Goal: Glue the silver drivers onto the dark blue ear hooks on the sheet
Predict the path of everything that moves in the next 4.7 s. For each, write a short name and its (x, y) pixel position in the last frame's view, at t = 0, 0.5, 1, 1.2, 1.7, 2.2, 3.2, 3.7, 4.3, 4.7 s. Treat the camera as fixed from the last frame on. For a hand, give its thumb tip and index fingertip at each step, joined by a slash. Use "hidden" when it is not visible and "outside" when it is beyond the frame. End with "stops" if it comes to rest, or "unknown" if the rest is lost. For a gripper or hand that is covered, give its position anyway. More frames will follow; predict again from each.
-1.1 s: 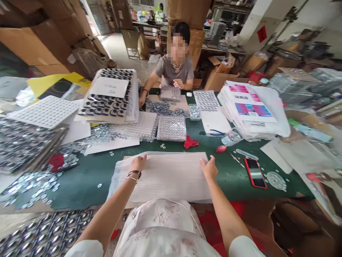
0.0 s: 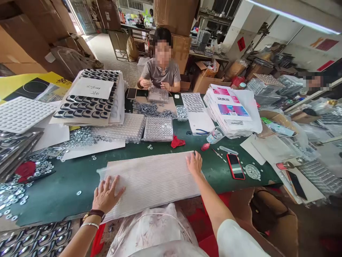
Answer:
small red cloth: (177, 142) (177, 142) (177, 142) (177, 142) (177, 142) (177, 142) (177, 142) (177, 143) (184, 149) (186, 151)
left hand: (121, 188)/(117, 178) (120, 177)/(114, 175) (120, 168)/(115, 167) (120, 165)/(115, 165) (125, 164)/(120, 163) (131, 167)/(125, 163) (139, 171)/(134, 164) unknown
right hand: (187, 158)/(190, 153) (189, 160)/(192, 157) (191, 154)/(194, 152) (186, 156)/(187, 152) (186, 151)/(188, 151) (189, 153)/(192, 150) (180, 153)/(182, 149) (178, 148)/(181, 144) (186, 153)/(186, 148) (188, 156)/(189, 148)

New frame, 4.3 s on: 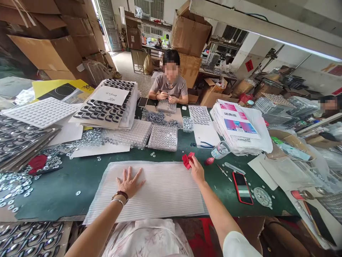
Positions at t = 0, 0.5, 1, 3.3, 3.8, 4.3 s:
left hand: (141, 180)/(137, 170) (132, 180)/(131, 170) (121, 183)/(119, 175) unknown
right hand: (189, 165)/(190, 159) (191, 168)/(192, 160) (180, 184)/(181, 177) (199, 163)/(202, 160) unknown

